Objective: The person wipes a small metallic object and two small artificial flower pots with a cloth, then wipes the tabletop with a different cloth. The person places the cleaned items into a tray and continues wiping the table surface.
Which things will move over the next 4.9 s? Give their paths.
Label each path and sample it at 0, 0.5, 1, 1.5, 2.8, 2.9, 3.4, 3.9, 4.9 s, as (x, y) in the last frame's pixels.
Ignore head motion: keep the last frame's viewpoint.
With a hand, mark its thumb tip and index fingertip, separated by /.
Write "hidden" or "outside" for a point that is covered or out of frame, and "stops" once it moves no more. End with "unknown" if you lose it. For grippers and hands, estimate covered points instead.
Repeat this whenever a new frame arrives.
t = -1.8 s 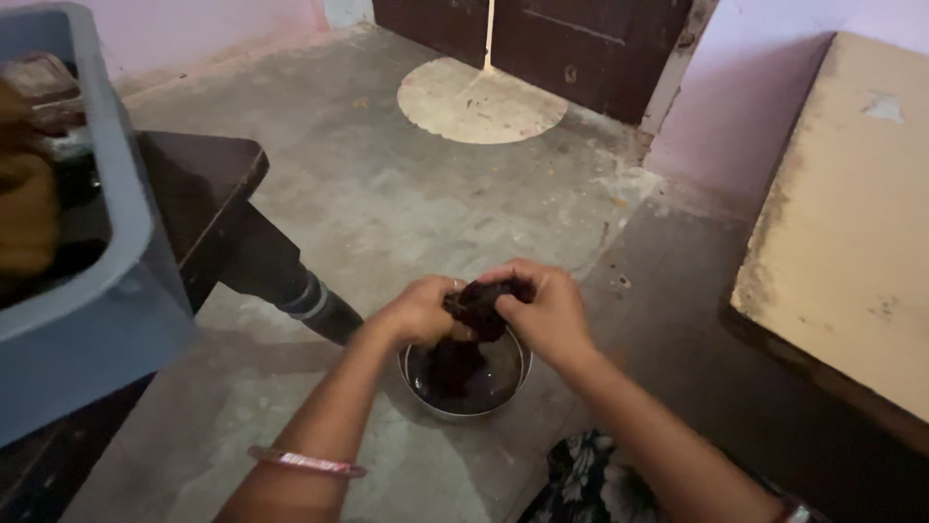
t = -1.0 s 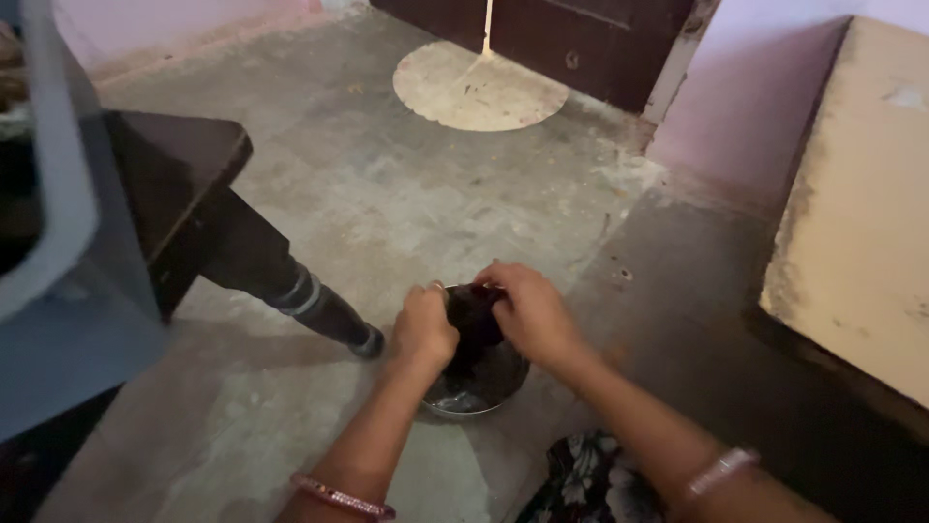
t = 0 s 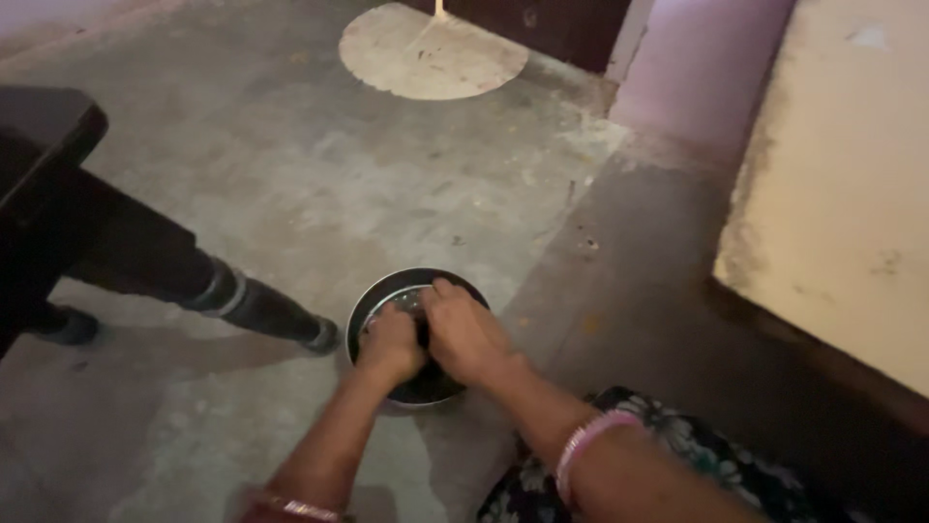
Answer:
dark maroon fringed cloth: (425, 341) (420, 308) (435, 279) (437, 294) (430, 304) (433, 301) (437, 319) (381, 301) (398, 334)
left hand: (424, 344)/(422, 316) (414, 342)/(416, 308) (405, 271)/(408, 233) (406, 297)/(407, 269) (410, 285)/(414, 265) (415, 286)/(426, 273) (422, 297)/(428, 300) (453, 331)/(456, 322) (476, 382)/(481, 370)
right hand: (439, 325)/(430, 307) (443, 280)/(429, 260) (508, 246)/(442, 258) (483, 252)/(442, 262) (425, 270)/(413, 268) (420, 264)/(402, 275) (386, 282)/(383, 292) (360, 296)/(356, 319) (387, 332)/(384, 337)

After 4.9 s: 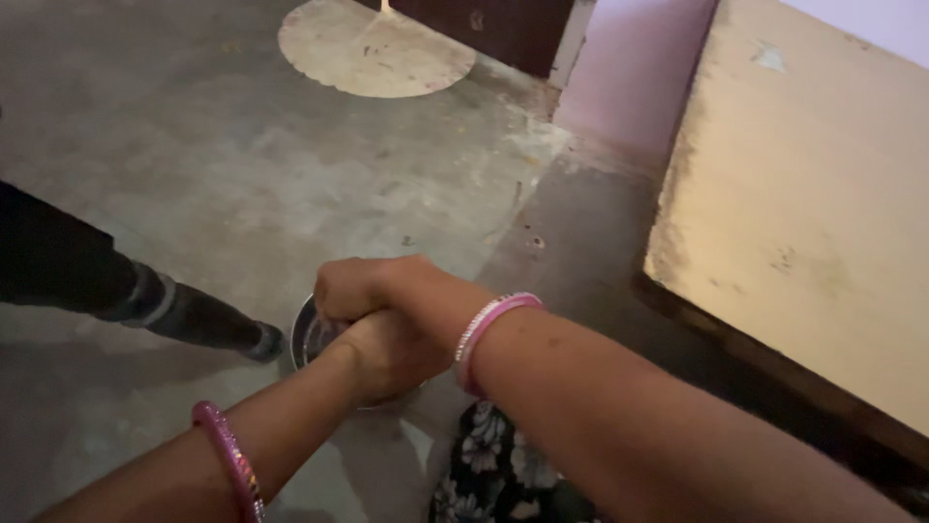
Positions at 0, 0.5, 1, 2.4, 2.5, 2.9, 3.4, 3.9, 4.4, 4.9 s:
dark maroon fringed cloth: (348, 323) (352, 320) (356, 318) outside outside outside outside outside outside outside
left hand: (428, 366)/(433, 354) (431, 381)/(435, 367) (427, 402)/(437, 384) outside outside outside outside outside outside outside
right hand: (337, 322)/(335, 327) (325, 315)/(323, 312) (311, 273)/(307, 304) outside outside outside outside outside outside outside

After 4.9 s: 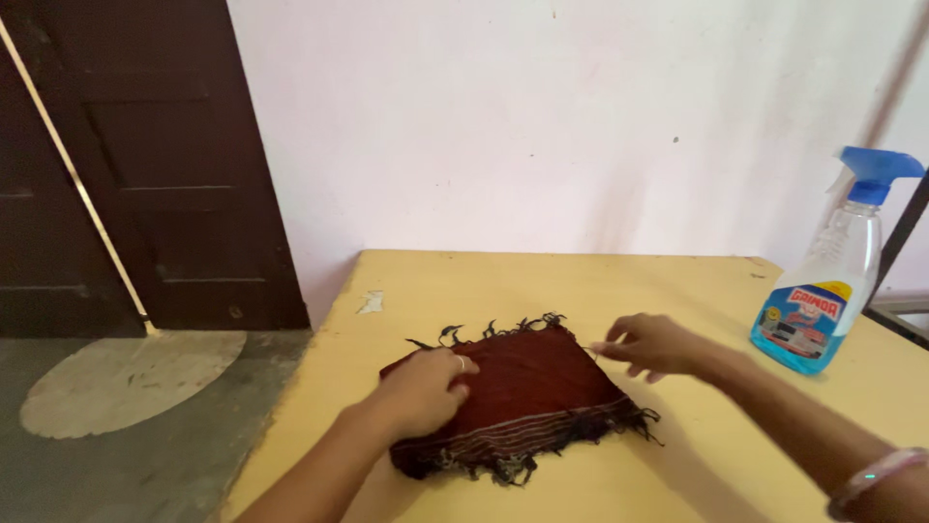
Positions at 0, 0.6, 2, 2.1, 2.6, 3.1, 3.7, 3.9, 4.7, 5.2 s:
dark maroon fringed cloth: (515, 395) (481, 410) (380, 425) (376, 429) (374, 432) (375, 397) (465, 358) (452, 371) (471, 330) (398, 307)
left hand: (461, 395)/(469, 373) (463, 411)/(437, 376) (322, 361)/(333, 357) (322, 359)/(337, 355) (321, 362)/(335, 357) (294, 357)/(318, 363) (314, 325)/(320, 324) (340, 299)/(340, 306) (334, 311)/(318, 318) (332, 309)/(311, 307)
right hand: (597, 352)/(613, 348) (501, 365)/(495, 338) (400, 443)/(344, 441) (364, 467)/(342, 443) (364, 449)/(330, 423) (331, 414)/(317, 385) (431, 352)/(423, 331) (411, 374)/(400, 347) (435, 328)/(427, 312) (362, 306)/(359, 288)

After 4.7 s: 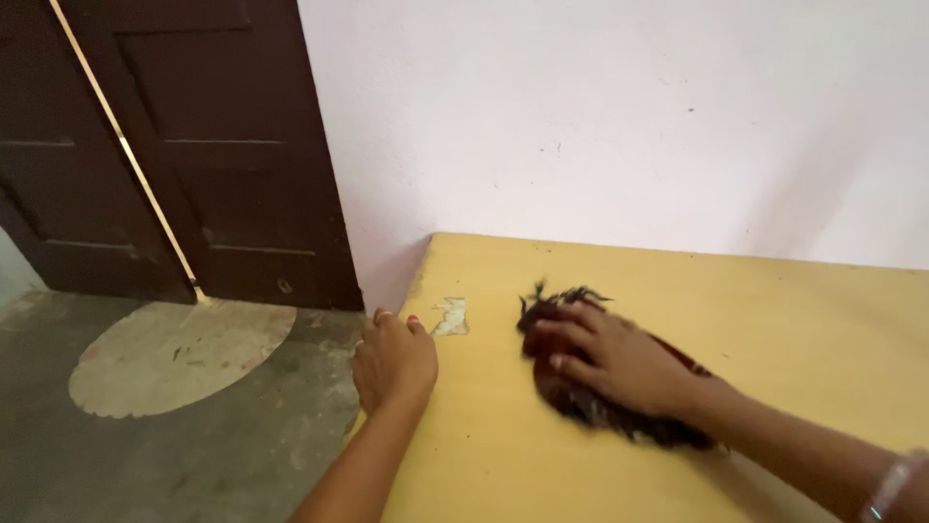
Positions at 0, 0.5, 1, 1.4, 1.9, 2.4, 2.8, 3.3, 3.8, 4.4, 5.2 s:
dark maroon fringed cloth: (610, 370) (494, 318) (578, 276) (502, 282) (535, 288) (501, 341) (580, 297) (576, 385) (597, 312) (623, 401) (694, 361)
right hand: (556, 362)/(540, 333) (449, 314)/(442, 286) (544, 261)/(550, 242) (464, 272)/(465, 250) (503, 275)/(507, 253) (452, 338)/(442, 307) (544, 284)/(542, 263) (517, 384)/(505, 339) (553, 303)/(548, 282) (558, 391)/(548, 348) (640, 340)/(638, 306)

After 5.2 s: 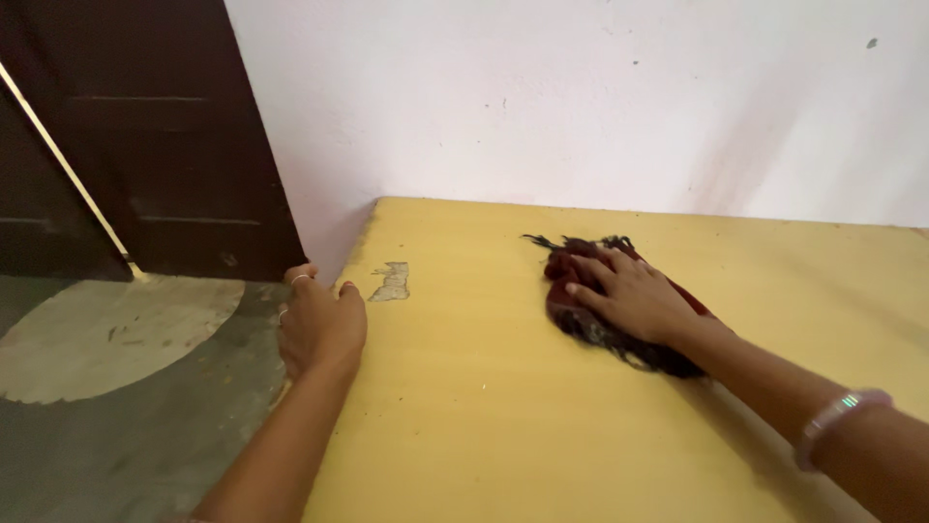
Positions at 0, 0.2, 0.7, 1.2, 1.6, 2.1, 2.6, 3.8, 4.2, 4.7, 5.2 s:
dark maroon fringed cloth: (621, 308) (593, 355) (461, 356) (555, 317) (471, 327) (486, 351) (453, 422) (476, 456) outside outside outside
left hand: (347, 284)/(304, 270) (348, 287)/(307, 273) (345, 282)/(304, 270) (351, 283)/(310, 269) (350, 285)/(311, 272) (358, 281)/(319, 268) (323, 302)/(313, 291) (253, 410)/(291, 436) (218, 391)/(271, 420) (272, 427)/(288, 437) (267, 432)/(288, 441)
right hand: (570, 290)/(571, 257) (533, 343)/(528, 297) (398, 354)/(394, 306) (502, 311)/(498, 272) (412, 331)/(412, 282) (458, 350)/(404, 332) (400, 438)/(358, 394) (392, 461)/(395, 380) outside outside outside

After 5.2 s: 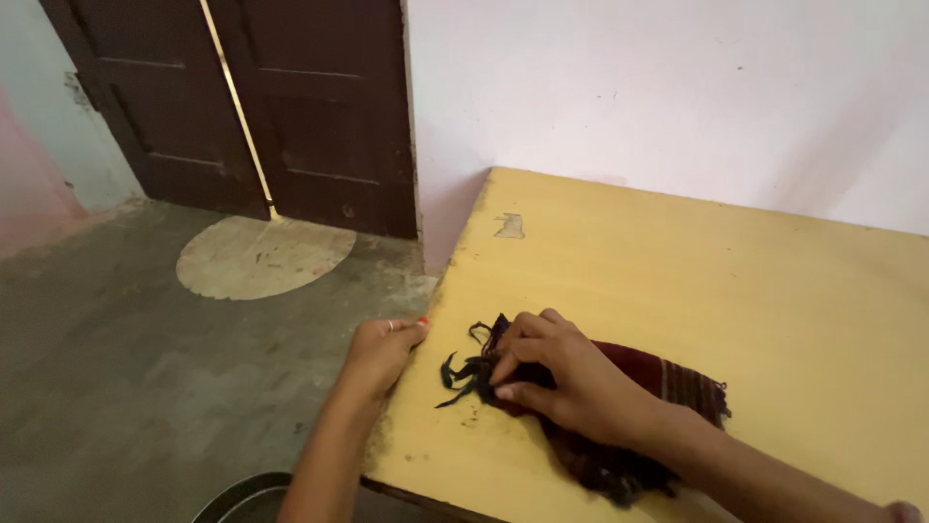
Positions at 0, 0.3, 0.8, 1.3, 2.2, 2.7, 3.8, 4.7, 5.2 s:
dark maroon fringed cloth: (602, 407) (598, 410) (612, 409) (541, 372) (695, 448) (896, 490) (509, 374) (559, 355) (544, 279)
left hand: (425, 325)/(435, 337) (426, 327)/(435, 339) (425, 328)/(436, 339) (410, 330)/(417, 334) (538, 336)/(516, 298) (536, 343)/(517, 309) (337, 277)/(387, 314) (365, 259)/(401, 300) (418, 199)/(429, 249)
right hand: (498, 400)/(500, 385) (498, 400)/(500, 388) (507, 398)/(506, 385) (442, 365)/(442, 314) (577, 470)/(576, 391) (742, 447)/(738, 380) (444, 419)/(408, 391) (481, 361)/(453, 319) (481, 277)/(460, 252)

